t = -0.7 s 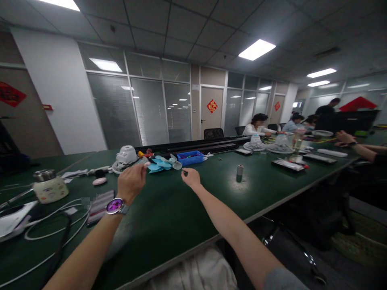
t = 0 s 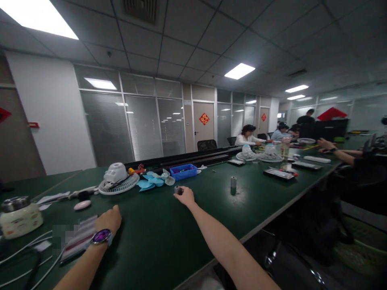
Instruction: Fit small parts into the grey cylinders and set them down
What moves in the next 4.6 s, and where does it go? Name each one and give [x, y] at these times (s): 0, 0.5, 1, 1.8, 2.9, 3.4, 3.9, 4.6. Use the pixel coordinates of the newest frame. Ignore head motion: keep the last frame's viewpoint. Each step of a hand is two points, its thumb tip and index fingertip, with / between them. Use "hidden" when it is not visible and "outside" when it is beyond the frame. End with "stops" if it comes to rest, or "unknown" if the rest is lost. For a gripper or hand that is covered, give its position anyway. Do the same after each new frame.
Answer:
small grey metal cylinder: [179, 191] [177, 191] [174, 194] [170, 197] [170, 197] [170, 197] [170, 197] [177, 192]
left hand: [115, 215]/[117, 217] [175, 188]/[176, 189] [167, 186]/[167, 187] [142, 201]/[140, 201] [141, 203]/[140, 205] [143, 204]/[141, 205] stops
right hand: [174, 196]/[178, 190] [174, 195]/[177, 192] [168, 198]/[174, 194] [165, 196]/[170, 186] [178, 184]/[174, 178] [172, 189]/[168, 184] [172, 189]/[169, 185] [175, 197]/[179, 190]

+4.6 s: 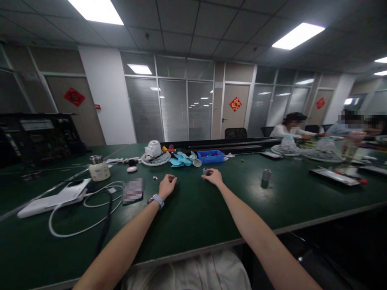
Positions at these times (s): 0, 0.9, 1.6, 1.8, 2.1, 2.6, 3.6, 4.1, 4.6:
small grey metal cylinder: [205, 172] [205, 174] [204, 173] [205, 174] [204, 173] [202, 174] [197, 176] [227, 169] [228, 169]
left hand: [176, 178]/[174, 178] [199, 166]/[197, 167] [179, 179]/[177, 179] [178, 179]/[176, 178] [179, 181]/[178, 179] [179, 181]/[178, 181] [196, 172]/[195, 172] [174, 176]/[174, 175] [172, 177]/[171, 176]
right hand: [202, 177]/[206, 171] [200, 177]/[204, 174] [199, 177]/[204, 173] [199, 177]/[204, 173] [200, 177]/[204, 172] [197, 177]/[201, 173] [192, 180]/[193, 175] [223, 169]/[227, 167] [223, 169]/[228, 167]

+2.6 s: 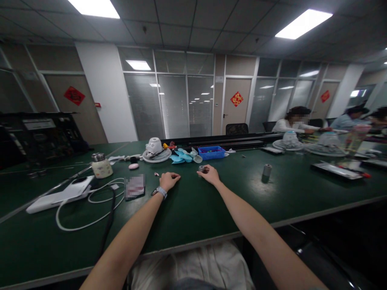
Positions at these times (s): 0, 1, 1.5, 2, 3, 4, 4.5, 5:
small grey metal cylinder: [203, 169] [197, 172] [227, 165] [228, 165] [186, 174] [218, 169] [232, 166] [232, 166]
tiny dark metal part: hidden hidden hidden hidden hidden [180, 180] [178, 181] [228, 156]
left hand: [180, 177]/[179, 176] [196, 167]/[196, 167] [175, 172]/[175, 171] [173, 173]/[172, 172] [180, 170]/[179, 171] [173, 172]/[174, 172] stops
right hand: [198, 173]/[202, 169] [192, 176]/[194, 171] [224, 165]/[228, 162] [224, 165]/[229, 162] [182, 179]/[185, 172] [225, 163]/[233, 156] [178, 182]/[174, 180] [227, 158]/[227, 156]

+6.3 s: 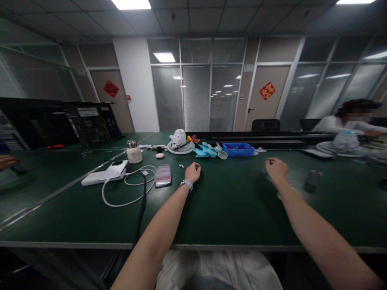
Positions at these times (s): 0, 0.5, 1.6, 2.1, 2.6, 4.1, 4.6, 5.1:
small grey metal cylinder: [267, 168] [269, 165] [215, 169] [214, 169] [256, 162] [267, 167] stops
tiny dark metal part: hidden hidden hidden hidden [204, 172] [268, 156] [267, 158] hidden
left hand: [200, 167]/[200, 166] [200, 167]/[199, 166] [215, 165]/[213, 166] [207, 169]/[206, 169] [197, 165]/[200, 164] [196, 169]/[201, 170] stops
right hand: [268, 161]/[269, 160] [264, 163]/[269, 161] [211, 173]/[214, 169] [210, 173]/[213, 169] [250, 162]/[255, 160] [272, 161]/[267, 154] [271, 161]/[267, 156] [263, 164]/[273, 160]

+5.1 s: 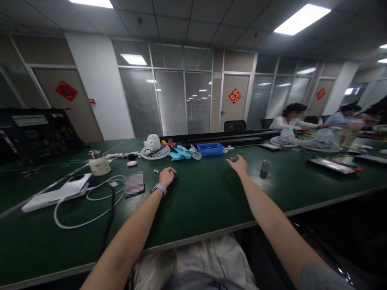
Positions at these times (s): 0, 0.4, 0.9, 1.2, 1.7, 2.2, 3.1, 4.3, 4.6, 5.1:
small grey metal cylinder: [233, 160] [213, 161] [188, 171] [189, 171] [188, 169] [235, 161] stops
tiny dark metal part: hidden hidden hidden hidden hidden [179, 175] [181, 177] [233, 153] [233, 154] hidden
left hand: [171, 173]/[176, 173] [172, 172]/[176, 171] [187, 166]/[186, 166] [187, 165]/[186, 166] [180, 173]/[178, 173] [172, 166]/[173, 173] stops
right hand: [229, 160]/[236, 156] [210, 164]/[214, 162] [184, 174]/[188, 170] [184, 174]/[187, 170] [185, 173]/[189, 168] [231, 163]/[236, 162] [181, 178]/[179, 177] [235, 156]/[232, 153] stops

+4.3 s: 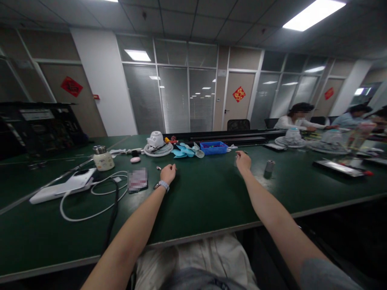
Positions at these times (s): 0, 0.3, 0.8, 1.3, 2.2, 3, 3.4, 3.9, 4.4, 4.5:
small grey metal cylinder: [236, 162] [236, 162] [236, 162] [239, 161] [189, 168] [236, 158] [236, 160] stops
tiny dark metal part: [236, 152] [236, 153] hidden hidden hidden [182, 173] [182, 173] [184, 173] [235, 153] [235, 154]
left hand: [175, 165]/[175, 170] [175, 165]/[176, 170] [175, 165]/[176, 171] [175, 165]/[176, 171] [187, 160]/[186, 161] [174, 164]/[174, 164] stops
right hand: [239, 155]/[236, 152] [238, 156]/[236, 154] [238, 156]/[237, 155] [234, 162]/[240, 160] [185, 172]/[189, 168] [230, 158]/[236, 158] [221, 158]/[228, 151] [189, 172]/[184, 171] [239, 156]/[236, 152] [238, 155]/[236, 153]

